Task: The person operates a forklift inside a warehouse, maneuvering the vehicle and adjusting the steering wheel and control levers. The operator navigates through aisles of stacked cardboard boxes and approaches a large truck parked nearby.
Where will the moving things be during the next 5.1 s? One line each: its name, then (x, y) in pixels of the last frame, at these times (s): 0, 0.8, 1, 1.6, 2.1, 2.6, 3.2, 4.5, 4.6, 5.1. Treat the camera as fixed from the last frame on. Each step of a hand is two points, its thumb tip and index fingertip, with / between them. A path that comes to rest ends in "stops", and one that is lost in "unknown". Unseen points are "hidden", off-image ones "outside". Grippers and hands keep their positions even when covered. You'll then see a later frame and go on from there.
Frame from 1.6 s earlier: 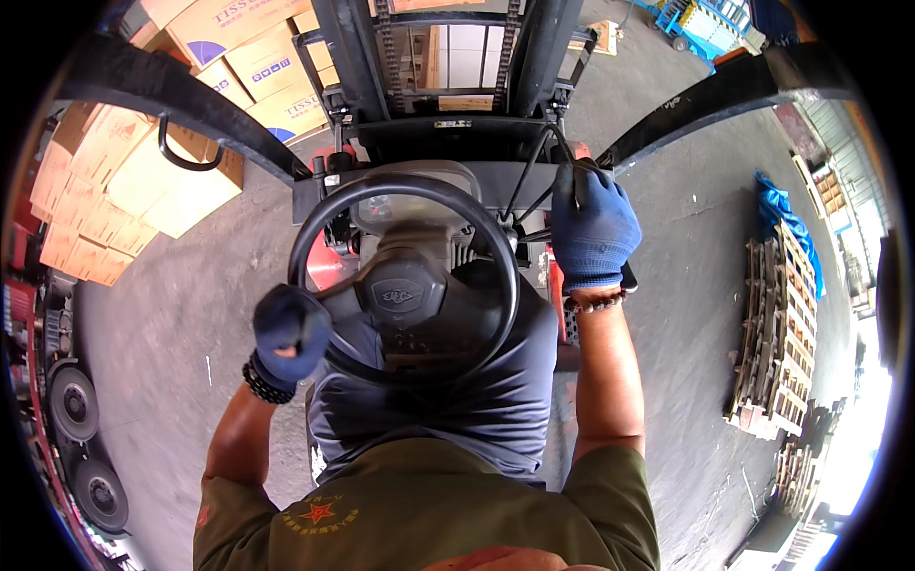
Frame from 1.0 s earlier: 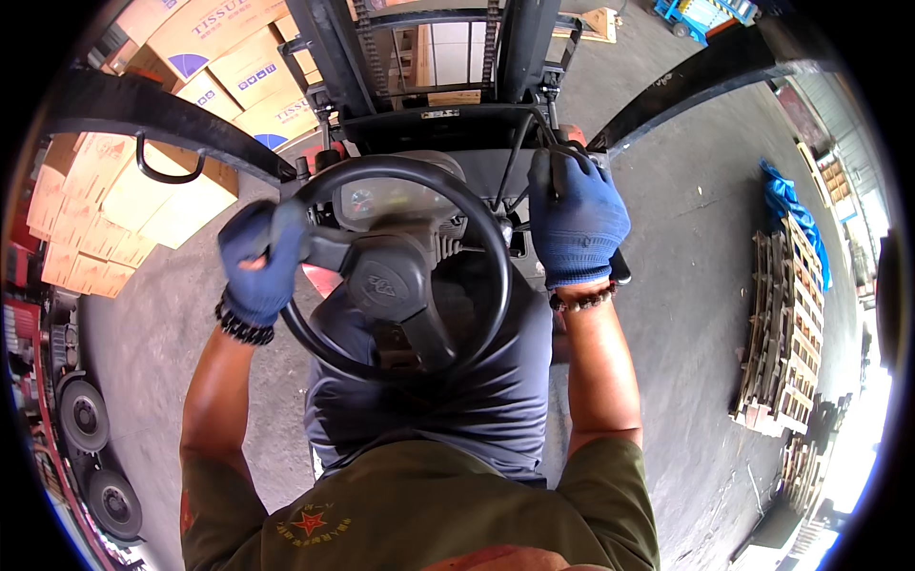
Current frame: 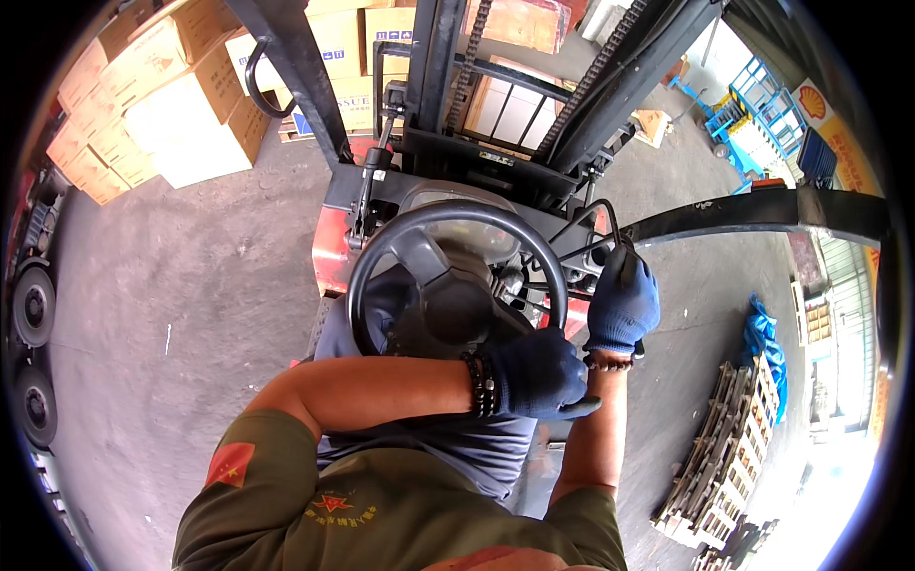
longer bent black control lever: (612, 218) (613, 216) (613, 214) (640, 296) (640, 296) (640, 296) (641, 228) (634, 266) (633, 264) (634, 275)
gear lever with round black knob: hidden hidden hidden (572, 390) (578, 300) (575, 362) (573, 380) stops
left hand: (585, 403)/(557, 391) (588, 405)/(559, 390) (588, 404)/(557, 387) (579, 394)/(556, 388) (583, 381)/(551, 379) (582, 389)/(550, 385) (580, 406)/(554, 396) (548, 424)/(534, 418) (539, 432)/(521, 424) (476, 453)/(457, 446)
right hand: (617, 253)/(616, 259) (619, 248)/(620, 254) (619, 242)/(620, 249) (565, 363)/(588, 344) (578, 284)/(579, 283) (562, 357)/(558, 355) (687, 271)/(662, 257) (671, 316)/(648, 297) (670, 317)/(647, 298) (632, 329)/(633, 314)

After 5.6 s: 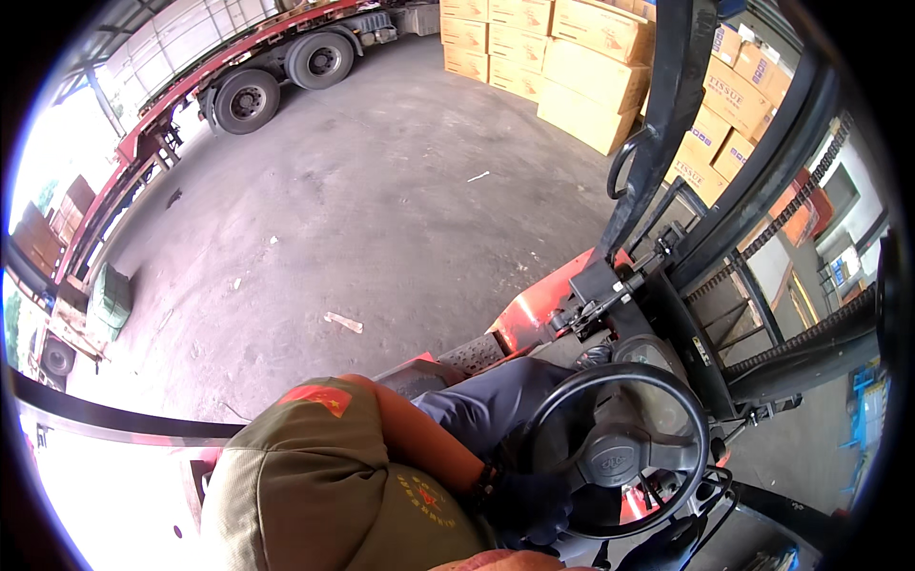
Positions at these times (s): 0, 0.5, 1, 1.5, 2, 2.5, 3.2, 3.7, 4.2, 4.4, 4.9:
black steering wheel: (615, 451) (618, 458) (612, 433) (618, 428) (611, 435) (612, 459) (569, 480) (569, 492) (430, 503) (430, 506) (437, 454)
shorter bent black control lever: (706, 507) (704, 518) (729, 485) (706, 496) (696, 502) (661, 538) (612, 567) outside outside stops
gear lever with round black knob: hidden hidden hidden hidden hidden hidden hidden hidden (532, 567) outside (605, 500)
left hand: (541, 551)/(533, 533) (549, 551)/(542, 536) (535, 546)/(520, 522) (605, 564)/(602, 546) (713, 392)/(684, 389) (724, 473)/(695, 461) (593, 454)/(569, 437) outside (393, 471)/(369, 461) (399, 450)/(382, 444) (364, 408)/(361, 410)
right hand: (692, 518)/(706, 516) (685, 526)/(702, 524) (690, 506)/(699, 505) (643, 518)/(663, 517) (648, 521)/(661, 521) (639, 522)/(652, 522) (620, 546)/(635, 546) outside (542, 568)/(553, 568) outside/(560, 570) (609, 499)/(613, 503)

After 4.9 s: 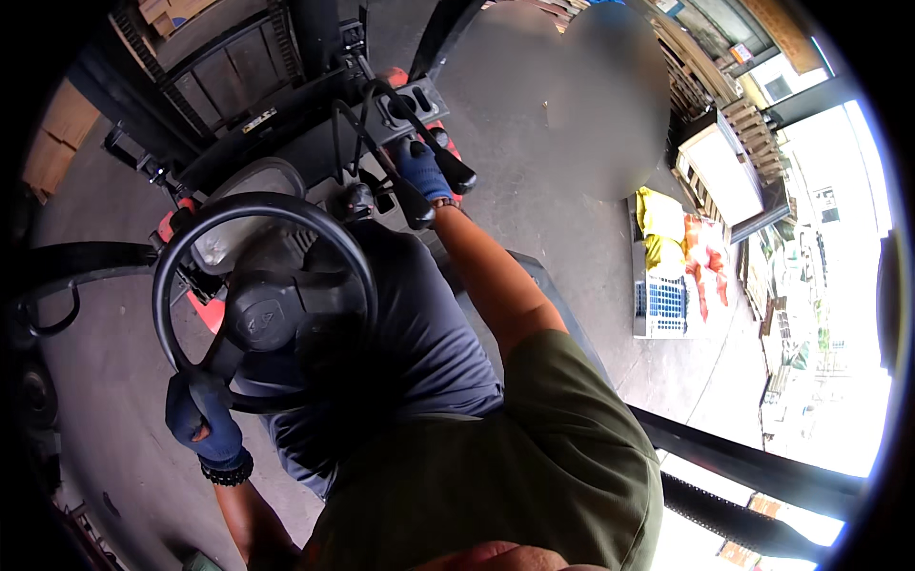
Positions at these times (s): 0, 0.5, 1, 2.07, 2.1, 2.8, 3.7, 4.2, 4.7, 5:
black steering wheel: (266, 304) (367, 180) (367, 73) (270, 271) (290, 235) (357, 92) (356, 376) (364, 127) (364, 80) (435, 42)
shorter bent black control lever: (372, 146) (372, 146) (372, 146) (372, 146) (372, 146) (487, 6) (465, 239) (437, 63) (423, 27) (486, 5)
gear lever with round black knob: (406, 154) (474, 112) (450, 71) (425, 100) (425, 100) hidden hidden hidden hidden hidden
left hand: (203, 375)/(219, 384) (501, 255)/(481, 256) outside/(424, 0) (342, 6)/(306, 63) (319, 7)/(292, 63) (541, 114)/(515, 120) (290, 242)/(287, 291) (311, 114)/(311, 135) (355, 112)/(350, 122) (412, 52)/(410, 62)
right hand: (405, 150)/(415, 148) (477, 92)/(473, 103) (442, 54)/(447, 60) (448, 185)/(448, 172) (464, 167)/(463, 156) (476, 101)/(473, 95) (463, 231)/(455, 220) (441, 107)/(436, 101) (434, 68)/(429, 62) (482, 47)/(479, 42)

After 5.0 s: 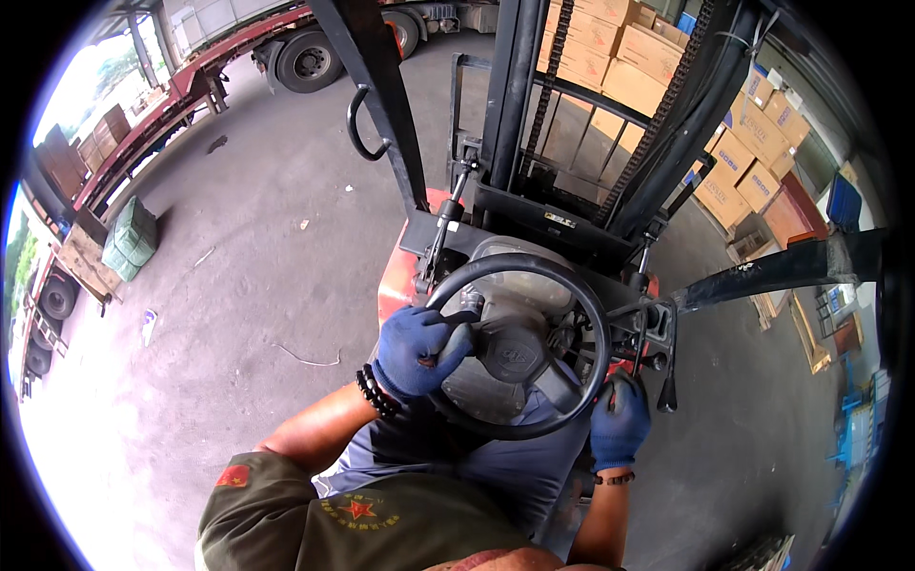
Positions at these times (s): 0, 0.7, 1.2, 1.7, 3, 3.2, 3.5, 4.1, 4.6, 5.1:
black steering wheel: (512, 347) (681, 319) (662, 297) (634, 287) (628, 246) (629, 232) (625, 232) (620, 242) (625, 238) (624, 233)
shorter bent black control lever: (638, 347) (712, 324) (701, 307) (698, 294) (687, 265) (686, 258) (680, 253) (682, 251) (685, 247) (682, 240)
left hand: (469, 337)/(450, 346) (701, 262)/(685, 270) (698, 244)/(680, 251) (701, 336)/(696, 332) (708, 272)/(687, 276) (690, 209)/(673, 216) (624, 174)/(613, 186) (594, 258)/(584, 262) (625, 286)/(615, 288) (627, 285)/(619, 283)
right hand: (611, 386)/(614, 377) (705, 354)/(706, 347) (693, 332)/(694, 325) (689, 317)/(690, 312) (680, 287)/(684, 287) (679, 276)/(679, 274) (672, 273)/(673, 270) (677, 271)/(676, 267) (678, 265)/(679, 261) (678, 258)/(677, 256)

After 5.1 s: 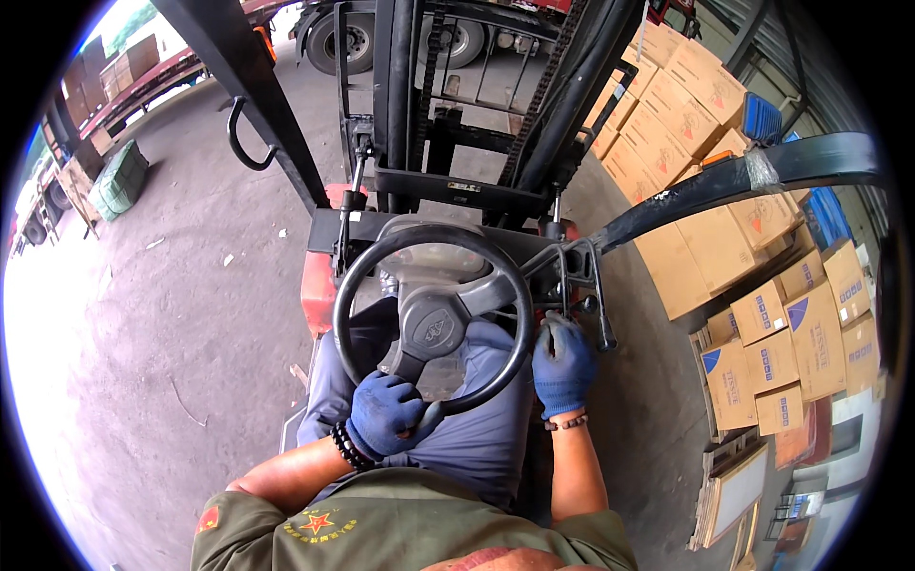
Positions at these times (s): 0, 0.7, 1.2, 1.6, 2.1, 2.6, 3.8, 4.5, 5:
black steering wheel: (433, 320) (442, 276) (444, 283) (435, 268) (445, 288) (470, 268) (502, 272) (461, 272) (462, 271)
shorter bent black control lever: (563, 284) (557, 263) (556, 257) (553, 260) (560, 263) (577, 258) (595, 261) (566, 248) (571, 252)
left hand: (433, 409)/(413, 416) (438, 190)/(420, 211) (545, 354)/(522, 352) (393, 241)/(377, 258) (562, 350)/(547, 350) (431, 271)/(412, 281) (548, 364)/(524, 364) (501, 371)/(478, 371) (507, 370)/(478, 371)
right hand: (548, 327)/(547, 322) (540, 301)/(540, 296) (541, 297)/(541, 293) (537, 305)/(537, 301) (546, 310)/(547, 306) (567, 299)/(565, 294) (589, 292)/(588, 286) (556, 288)/(557, 282) (555, 291)/(556, 286)

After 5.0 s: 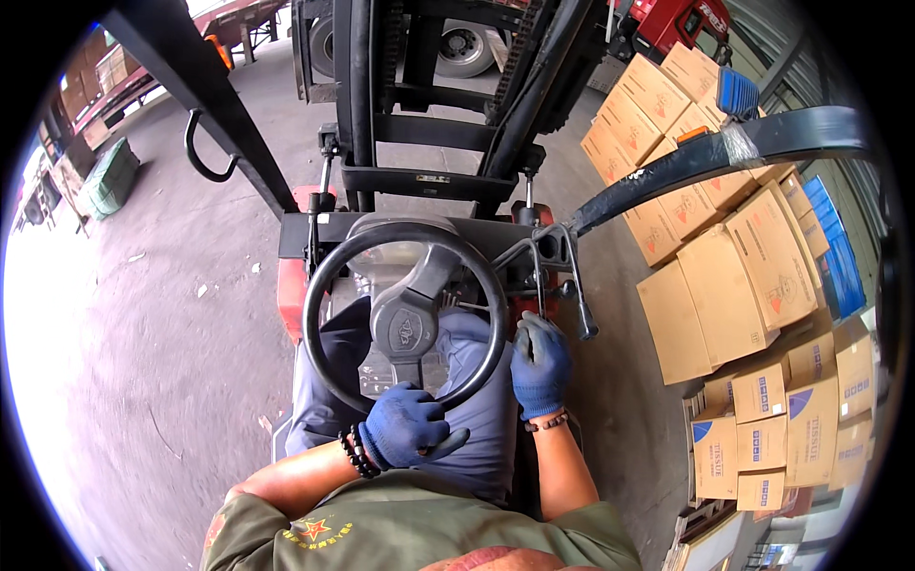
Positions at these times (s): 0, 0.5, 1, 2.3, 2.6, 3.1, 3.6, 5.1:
left hand: (462, 436)/(429, 440) (511, 422)/(489, 417) (530, 222)/(499, 242) (435, 230)/(409, 255) (430, 232)/(407, 255) (417, 235)/(403, 253) (349, 304)/(341, 314) (527, 401)/(501, 407)
right hand: (522, 330)/(523, 325) (530, 331)/(528, 325) (528, 330)/(529, 321) (548, 331)/(545, 326) (546, 332)/(543, 325) (546, 332)/(542, 324) (540, 334)/(539, 328) (525, 352)/(527, 344)

